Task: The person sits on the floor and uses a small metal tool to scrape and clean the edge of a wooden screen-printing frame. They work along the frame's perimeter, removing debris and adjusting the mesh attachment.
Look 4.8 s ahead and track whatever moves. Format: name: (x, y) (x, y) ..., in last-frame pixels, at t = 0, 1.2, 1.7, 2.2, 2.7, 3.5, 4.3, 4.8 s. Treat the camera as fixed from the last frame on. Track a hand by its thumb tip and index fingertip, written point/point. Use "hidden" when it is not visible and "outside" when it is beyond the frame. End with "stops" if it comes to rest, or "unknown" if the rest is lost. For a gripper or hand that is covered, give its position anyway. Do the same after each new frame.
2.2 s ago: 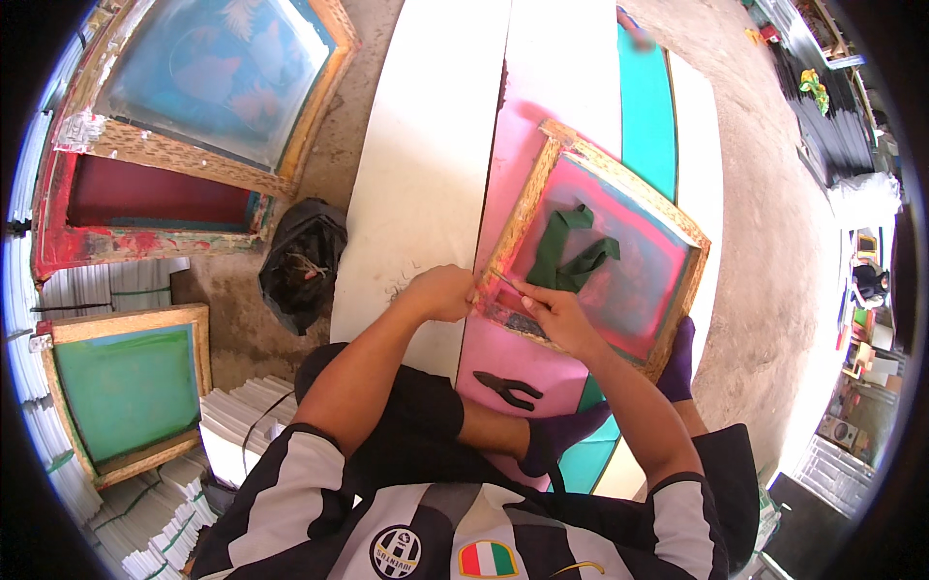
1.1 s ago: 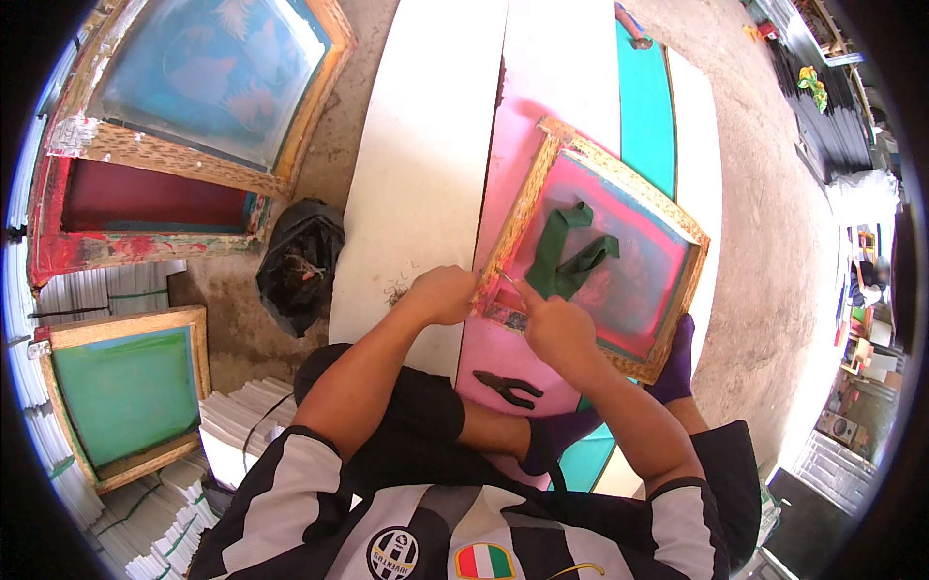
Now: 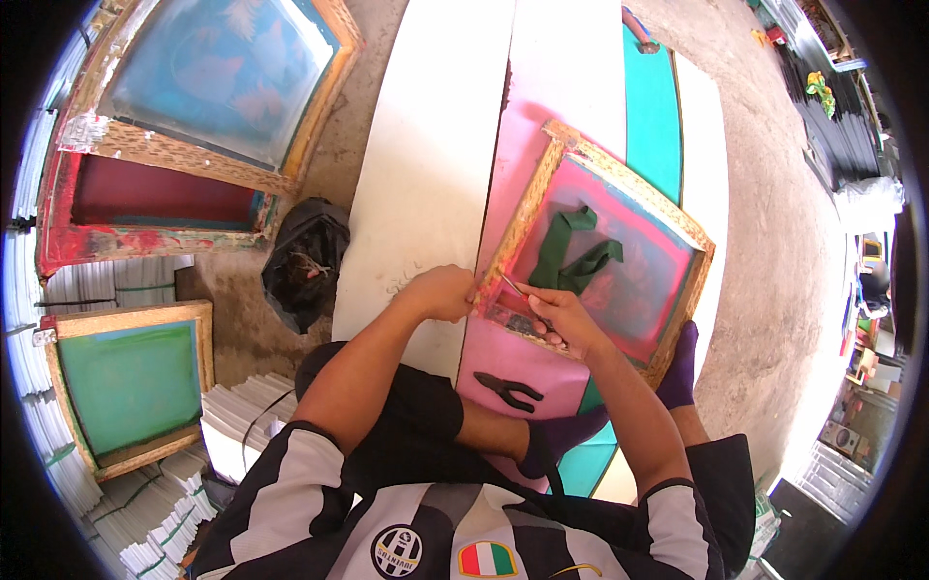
small metal screwdriver: (520, 293) (520, 275) (519, 274) (520, 276) (523, 277) (522, 271) (525, 282) (527, 274)
left hand: (471, 312)/(455, 313) (473, 309)/(459, 308) (472, 311)/(463, 303) (472, 313)/(458, 310) (482, 306)/(464, 297) (490, 300)/(472, 295) stops
right hand: (532, 297)/(519, 283) (537, 299)/(527, 277) (532, 298)/(525, 274) (530, 292)/(523, 270) (534, 293)/(527, 271) (533, 296)/(527, 272) (535, 289)/(522, 271) (537, 296)/(532, 268)

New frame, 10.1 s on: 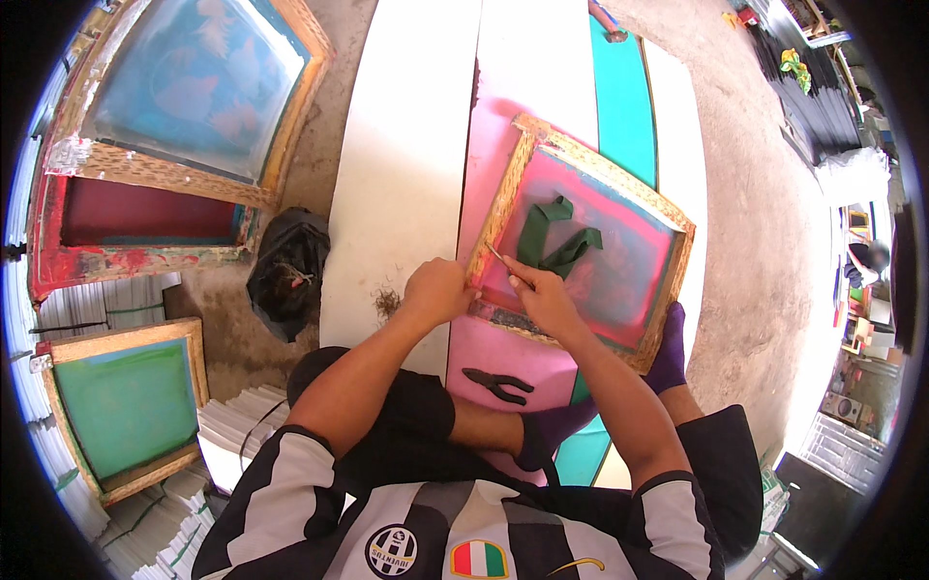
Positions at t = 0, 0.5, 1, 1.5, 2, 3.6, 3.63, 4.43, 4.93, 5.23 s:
small metal screwdriver: (505, 261) (504, 261) (509, 265) (512, 247) (510, 249) (513, 257) (514, 257) (510, 240) stops
left hand: (475, 297)/(454, 290) (474, 296)/(453, 291) (480, 291)/(457, 285) (483, 280)/(468, 262) (482, 282)/(466, 274) (481, 283)/(466, 272) (481, 283)/(467, 270) (486, 285)/(474, 255) stops
right hand: (513, 280)/(505, 258) (510, 276)/(503, 253) (515, 270)/(504, 255) (520, 263)/(514, 245) (517, 267)/(512, 248) (514, 255)/(502, 247) (514, 255)/(503, 245) (519, 256)/(514, 239) (520, 260)/(514, 241) (517, 255)/(511, 231)

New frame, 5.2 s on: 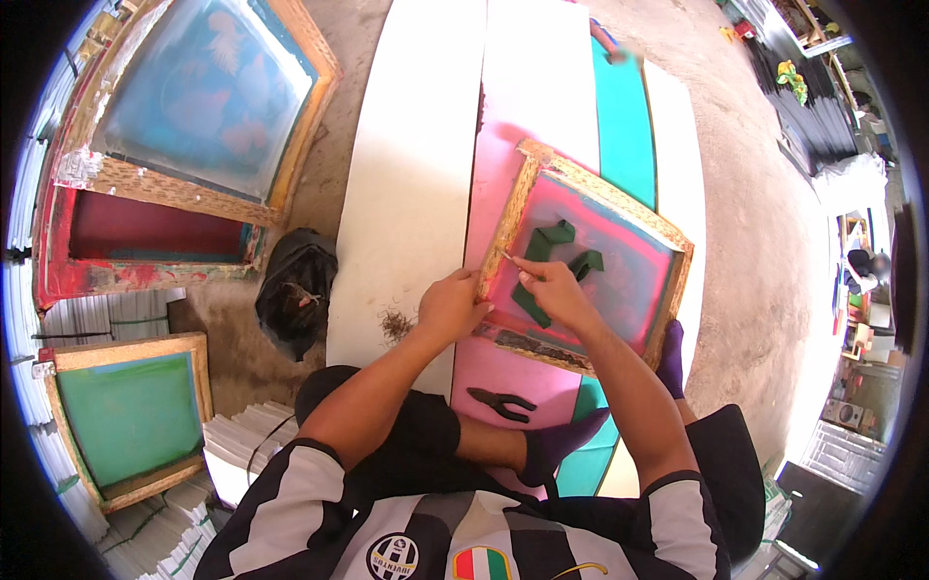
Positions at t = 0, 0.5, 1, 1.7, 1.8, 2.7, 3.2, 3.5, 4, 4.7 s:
left hand: (488, 308)/(484, 277) (488, 309)/(479, 280) (487, 308)/(477, 281) (487, 307)/(472, 293) (487, 307)/(473, 292) (488, 307)/(480, 286) (486, 307)/(478, 287) stops

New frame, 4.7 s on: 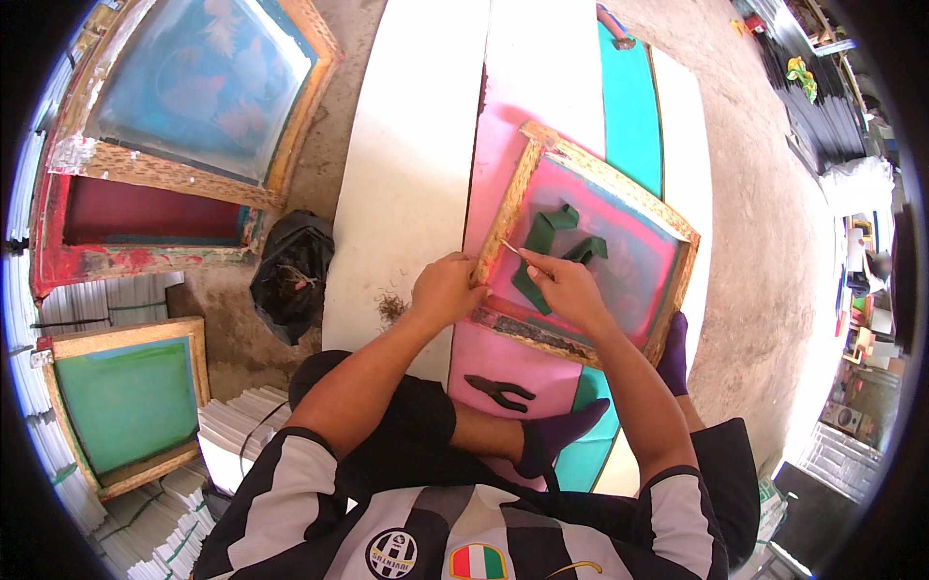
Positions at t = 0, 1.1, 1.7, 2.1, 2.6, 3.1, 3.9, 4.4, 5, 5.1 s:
left hand: (486, 291)/(473, 276) (485, 292)/(476, 270) (485, 291)/(475, 271) (485, 292)/(477, 269) (483, 291)/(478, 267) (484, 291)/(475, 270) (490, 292)/(479, 249) stops

